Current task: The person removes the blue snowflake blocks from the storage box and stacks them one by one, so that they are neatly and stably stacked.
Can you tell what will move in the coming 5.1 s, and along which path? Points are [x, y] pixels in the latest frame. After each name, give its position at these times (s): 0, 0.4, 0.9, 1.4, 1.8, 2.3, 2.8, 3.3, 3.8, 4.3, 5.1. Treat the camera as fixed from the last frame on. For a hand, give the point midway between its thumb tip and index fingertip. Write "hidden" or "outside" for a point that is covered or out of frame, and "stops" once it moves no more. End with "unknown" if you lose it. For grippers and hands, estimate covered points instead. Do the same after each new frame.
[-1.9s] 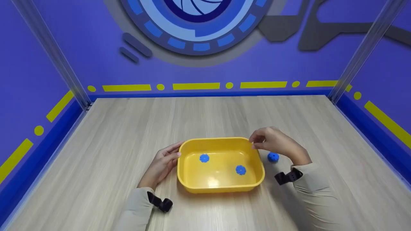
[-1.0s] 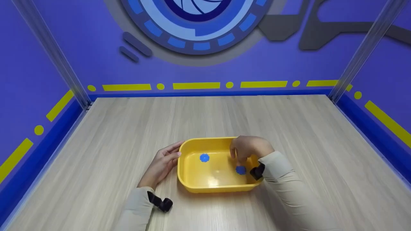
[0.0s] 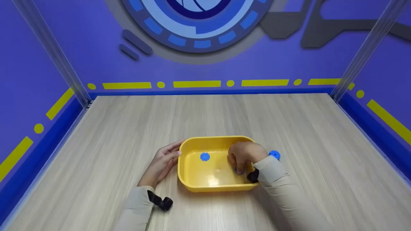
blue snowflake block: [240, 170] [238, 170] [236, 168] [236, 160] [237, 156] [245, 149] [255, 146] [267, 147] [274, 151] [275, 152] [275, 155]
right hand: [240, 172] [240, 170] [238, 167] [237, 160] [238, 156] [247, 148] [257, 145] [270, 146] [278, 150] stops

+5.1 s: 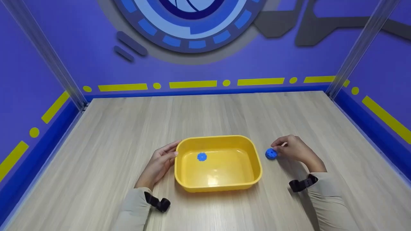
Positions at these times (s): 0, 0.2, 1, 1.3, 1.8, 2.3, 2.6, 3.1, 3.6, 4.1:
right hand: [275, 150] [275, 150] [264, 139] [254, 138] [232, 141] [218, 150] [211, 154] [205, 162] [205, 165] [209, 165]

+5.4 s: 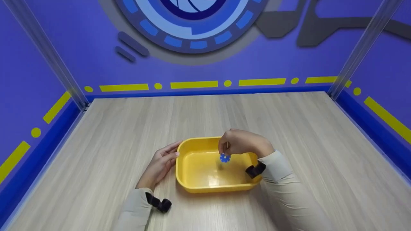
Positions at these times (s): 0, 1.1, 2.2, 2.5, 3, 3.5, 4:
blue snowflake block: [225, 157] [250, 147] [271, 149] [273, 150] stops
right hand: [226, 157] [253, 147] [276, 149] [278, 149] stops

